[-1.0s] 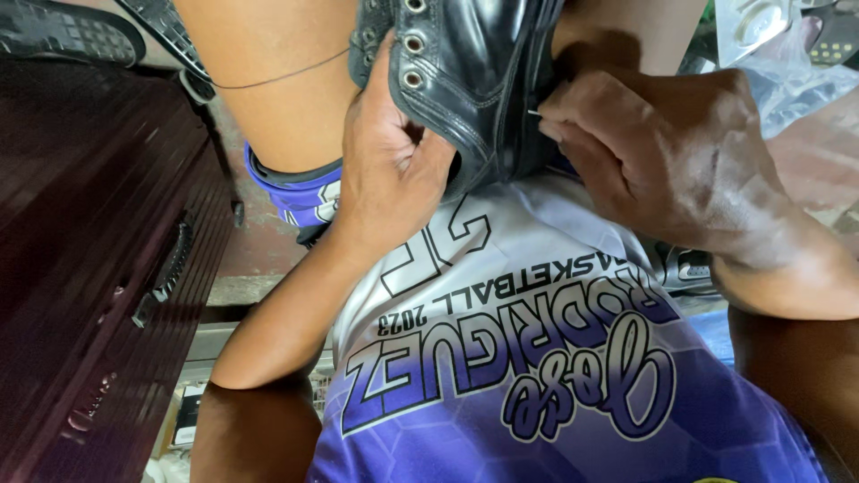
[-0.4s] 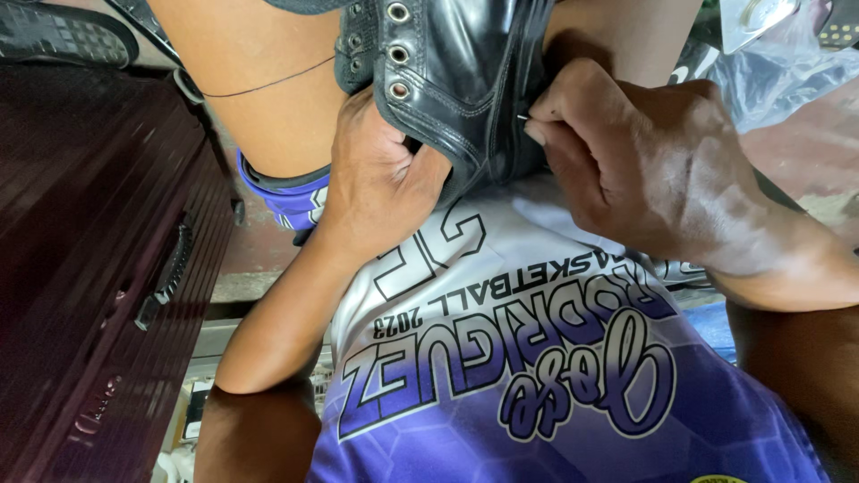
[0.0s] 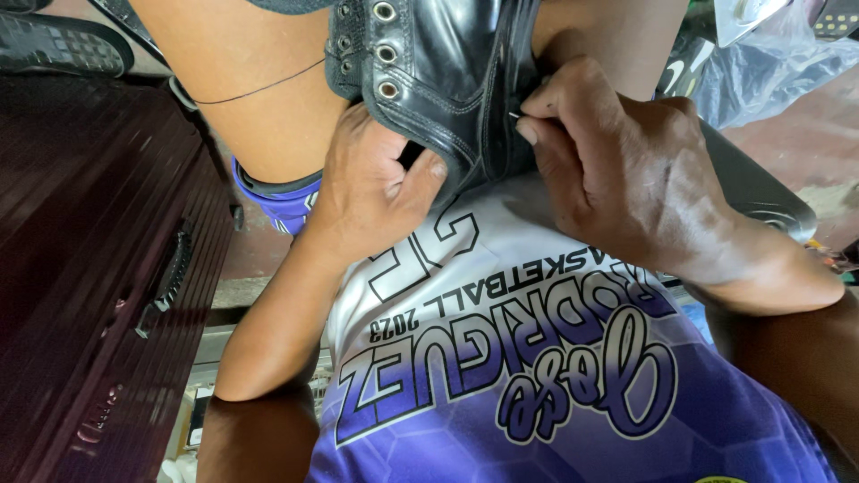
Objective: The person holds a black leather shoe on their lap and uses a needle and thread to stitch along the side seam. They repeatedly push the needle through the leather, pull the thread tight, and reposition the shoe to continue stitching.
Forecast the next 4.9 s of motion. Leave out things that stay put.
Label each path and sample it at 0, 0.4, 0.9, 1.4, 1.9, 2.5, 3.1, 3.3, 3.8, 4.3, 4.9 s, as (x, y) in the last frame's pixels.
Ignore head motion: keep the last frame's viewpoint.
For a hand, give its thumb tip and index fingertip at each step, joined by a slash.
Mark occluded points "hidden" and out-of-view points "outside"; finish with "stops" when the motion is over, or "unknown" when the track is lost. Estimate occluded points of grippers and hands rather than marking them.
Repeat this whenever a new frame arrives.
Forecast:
black leather shoe: (450, 81) (455, 79) (455, 80) (454, 80) (452, 78) (452, 78) (454, 81) (458, 78) (446, 71) (438, 70) (436, 69)
stitching awl with yellow handle: (526, 117) (533, 116) (546, 117) (543, 117) (537, 116) (530, 117) (530, 117) (530, 116) (545, 109) (560, 102) (570, 100)
left hand: (437, 152)/(446, 119) (419, 91)/(410, 74) (432, 89)/(418, 78) (445, 117)/(441, 106) (431, 106)/(420, 52) (444, 121)/(444, 109) (437, 144)/(440, 109) (437, 131)/(435, 107) (438, 137)/(437, 116) (433, 135)/(440, 110) (427, 123)/(449, 102)
right hand: (528, 122)/(553, 113) (531, 120)/(562, 107) (532, 117)/(554, 106) (535, 120)/(559, 107) (542, 125)/(559, 110) (535, 114)/(556, 106) (530, 128)/(555, 113) (535, 130)/(562, 97) (556, 134)/(570, 110) (536, 137)/(626, 126) (540, 136)/(632, 113)

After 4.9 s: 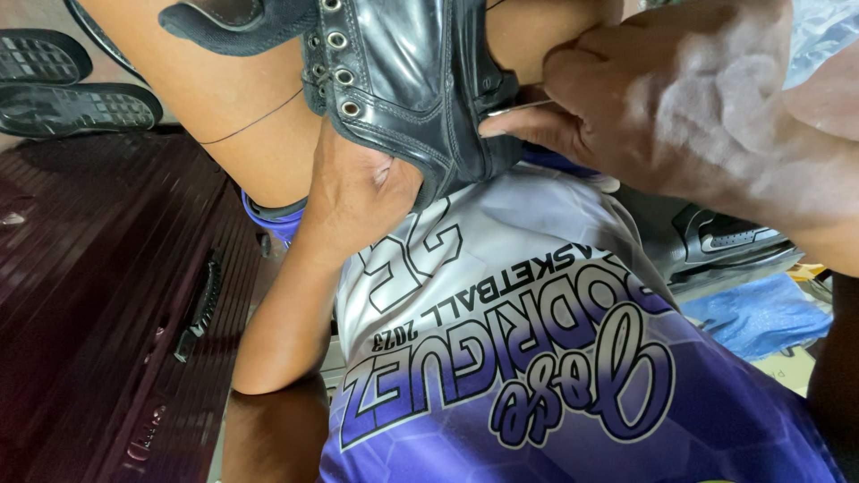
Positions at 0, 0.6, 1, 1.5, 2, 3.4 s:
black leather shoe: (409, 91) (399, 87) (406, 43) outside outside outside
stitching awl with yellow handle: (537, 103) (532, 114) (586, 36) hidden hidden outside
black thread: (255, 121) (242, 121) (209, 114) hidden hidden outside
left hand: (409, 141)/(425, 120) (402, 138)/(420, 120) (418, 85)/(444, 67) outside outside outside
right hand: (512, 141)/(600, 108) (493, 118)/(508, 99) (529, 40)/(533, 24) unknown

